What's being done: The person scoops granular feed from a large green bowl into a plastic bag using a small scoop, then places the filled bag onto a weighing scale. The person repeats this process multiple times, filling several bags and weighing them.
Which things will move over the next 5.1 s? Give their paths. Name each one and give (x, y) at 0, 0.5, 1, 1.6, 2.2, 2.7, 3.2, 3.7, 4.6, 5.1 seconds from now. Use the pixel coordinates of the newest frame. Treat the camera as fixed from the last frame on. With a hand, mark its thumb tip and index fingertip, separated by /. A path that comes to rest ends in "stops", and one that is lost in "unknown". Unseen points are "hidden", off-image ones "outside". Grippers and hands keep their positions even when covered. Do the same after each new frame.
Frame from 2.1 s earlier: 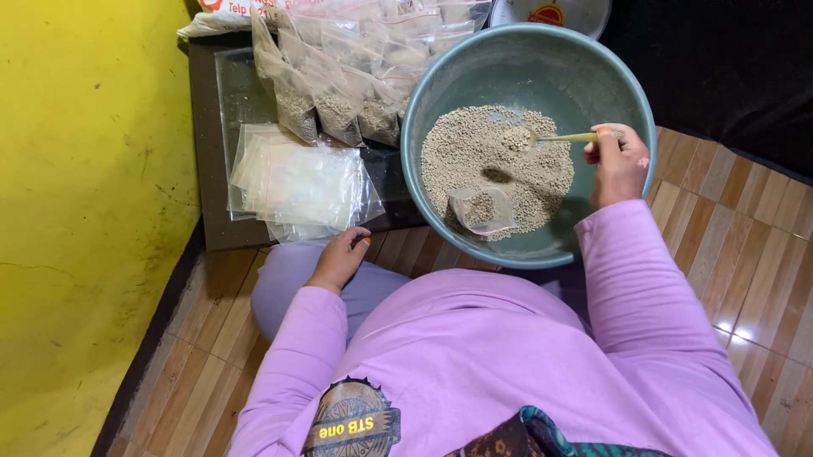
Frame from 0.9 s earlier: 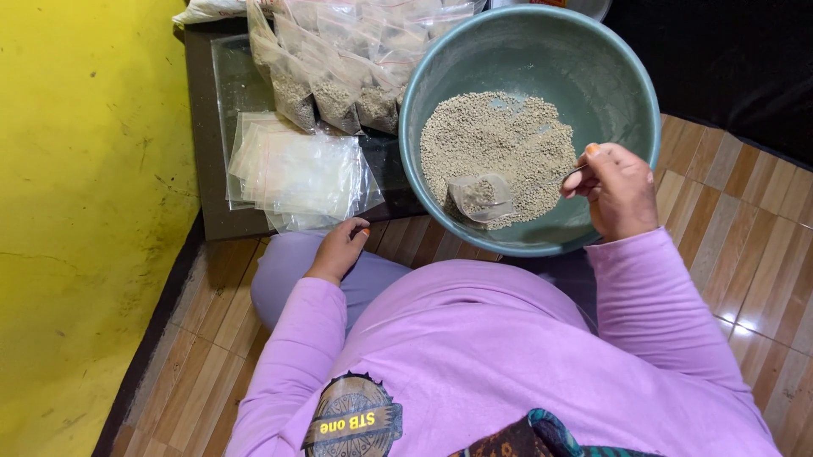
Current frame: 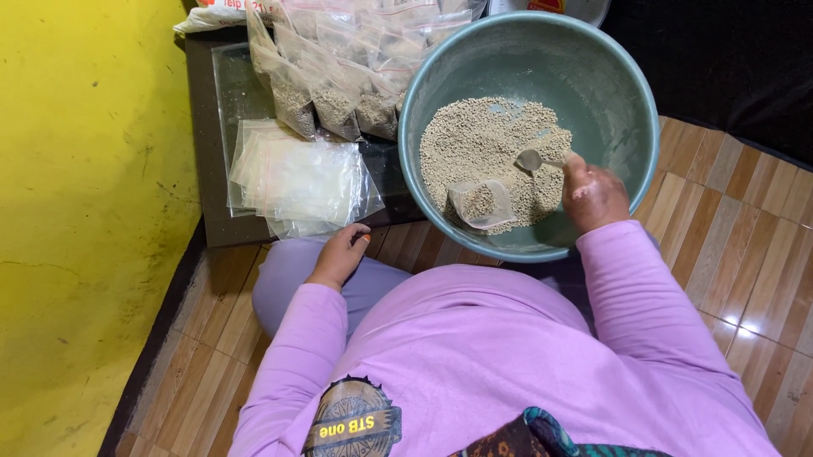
metal spoon: (554, 163) (539, 163) (528, 143) (541, 126) (565, 148) (544, 197) (577, 182) (548, 194) hidden hidden
right hand: (566, 173)/(570, 175) (552, 171)/(551, 167) (548, 135)/(542, 137) (574, 109)/(565, 110) (623, 137)/(614, 136) (600, 167)/(588, 172) (654, 151)/(638, 161) (557, 199)/(550, 195) (502, 235)/(498, 206) (493, 216)/(501, 214)

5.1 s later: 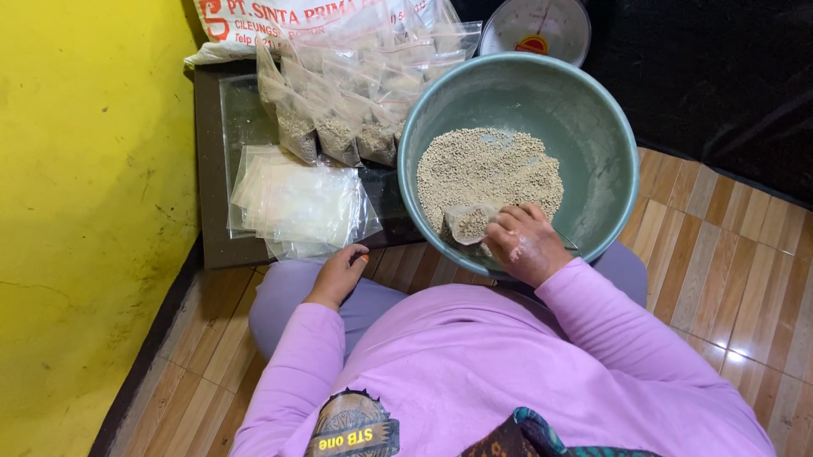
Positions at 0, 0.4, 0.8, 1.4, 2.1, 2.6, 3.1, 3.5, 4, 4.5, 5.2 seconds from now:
metal spoon: hidden (540, 230) (540, 230) (540, 230) (538, 231) (543, 220) (544, 174) (537, 150) (521, 135) (620, 75) outside
small clear zip bag of feed: (470, 223) (514, 139) outside outside stops
right hand: (486, 239)/(494, 237) (550, 116)/(559, 130) outside outside (545, 233)/(549, 229) (556, 223)/(544, 219) (544, 173)/(541, 168) (551, 145)/(546, 142) (556, 129)/(549, 127) (680, 67)/(671, 62) outside

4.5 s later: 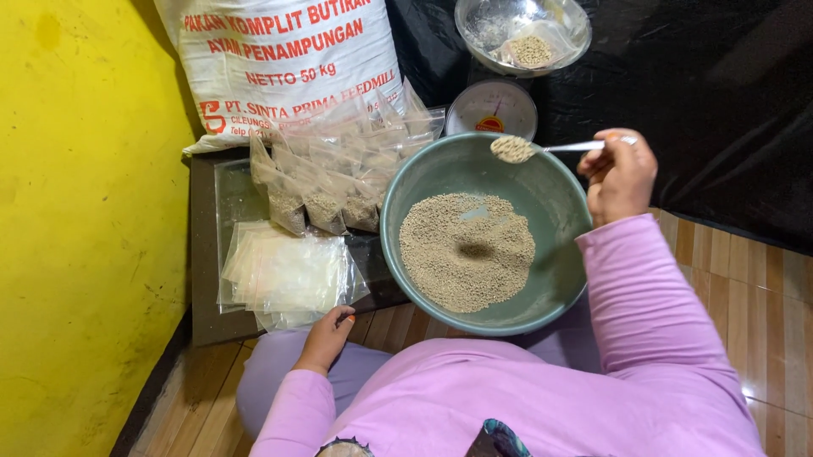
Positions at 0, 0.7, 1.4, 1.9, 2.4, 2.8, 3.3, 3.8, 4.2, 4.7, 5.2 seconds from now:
metal spoon: (559, 149) (572, 87) (505, 220) (493, 193) (482, 194) (531, 169) (580, 72) (547, 163) (510, 251) (509, 254) (507, 268)
right hand: (609, 137)/(601, 133) (646, 58)/(633, 77) (529, 207)/(521, 206) (507, 190)/(501, 188) (517, 185)/(510, 184) (579, 158)/(570, 154) (645, 59)/(633, 55) (591, 139)/(578, 149) (515, 257)/(513, 253) (515, 260)/(510, 256) (515, 274)/(519, 271)

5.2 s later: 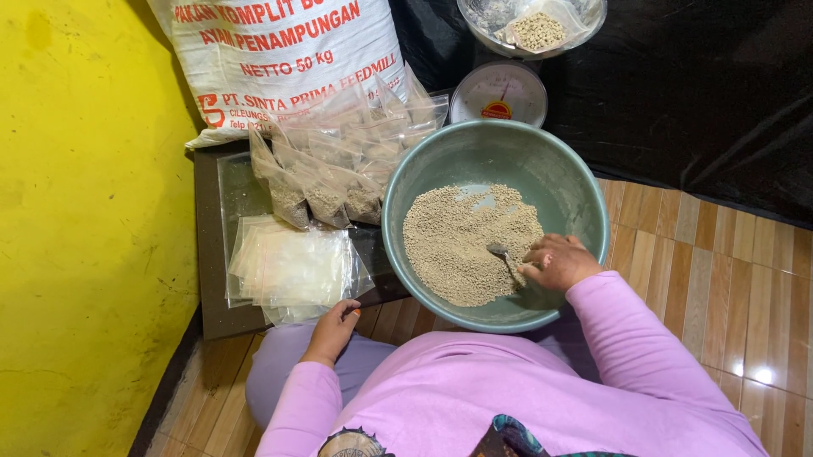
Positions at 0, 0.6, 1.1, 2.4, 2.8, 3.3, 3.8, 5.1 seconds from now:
metal spoon: (513, 261) (512, 268) (510, 261) (485, 192) (553, 143) (577, 23) (520, 199) (597, 35)
right hand: (522, 268)/(526, 264) (579, 59)/(602, 19) (510, 250)/(529, 253) (501, 199)/(497, 204) (586, 145)/(577, 151) (619, 37)/(615, 44) (533, 204)/(535, 204) (624, 43)/(617, 49)

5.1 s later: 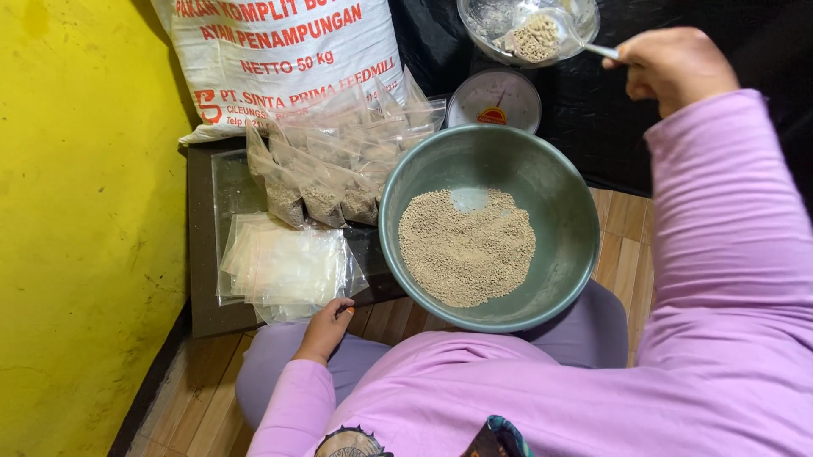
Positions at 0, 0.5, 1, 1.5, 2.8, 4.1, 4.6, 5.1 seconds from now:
metal spoon: (589, 47) (542, 190) (503, 270) stops
small clear zip bag of feed: (535, 37) (535, 37) (535, 37) (528, 32) (462, 286) (459, 288) stops
left hand: (350, 311)/(355, 305) (350, 311)/(356, 305) (350, 314)/(353, 305) (346, 310)/(352, 305) (435, 261)/(438, 259) (445, 269)/(448, 264) stops
right hand: (614, 56)/(607, 62) (567, 202)/(564, 212) (541, 182)/(552, 181) (559, 26)/(571, 45) (496, 272)/(492, 269) (462, 276)/(463, 272) (457, 277)/(459, 274) (457, 281)/(466, 280)

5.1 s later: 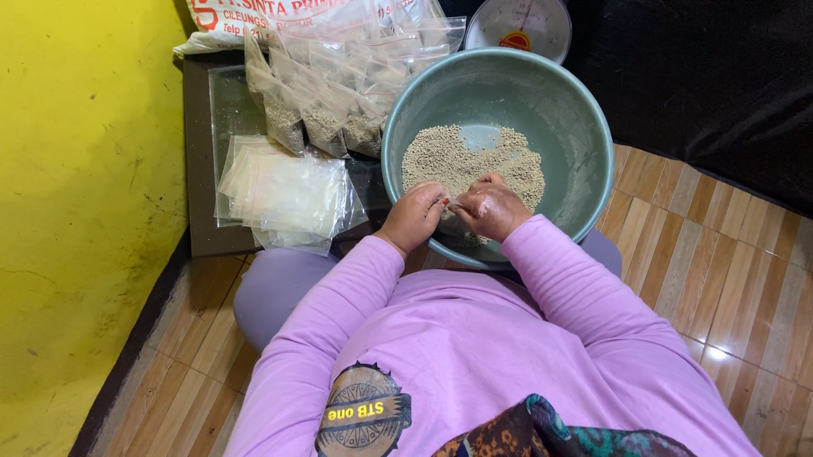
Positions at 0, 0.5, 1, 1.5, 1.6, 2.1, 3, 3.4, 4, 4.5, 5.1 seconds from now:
small clear zip bag of feed: (452, 222) (455, 225) (460, 221) (464, 220) (466, 222) (470, 226) (384, 146) (238, 104) (234, 86) (204, 82) (215, 81)
left hand: (444, 203)/(449, 198) (445, 206)/(450, 203) (447, 202)/(452, 202) (445, 202)/(451, 201) (446, 202)/(450, 203) (451, 207)/(454, 206) (262, 203)/(265, 189) (259, 198)/(258, 192) (260, 196)/(267, 188) (252, 198)/(259, 190) (226, 211)/(230, 203)
right hand: (455, 214)/(465, 213) (453, 213)/(466, 215) (464, 216)/(478, 223) (484, 221)/(507, 229) (487, 223)/(513, 232) (484, 241)/(495, 217) (404, 128)/(438, 139) (252, 79)/(265, 88) (241, 59)/(262, 57) (216, 56)/(229, 56) (442, 153)/(441, 150)

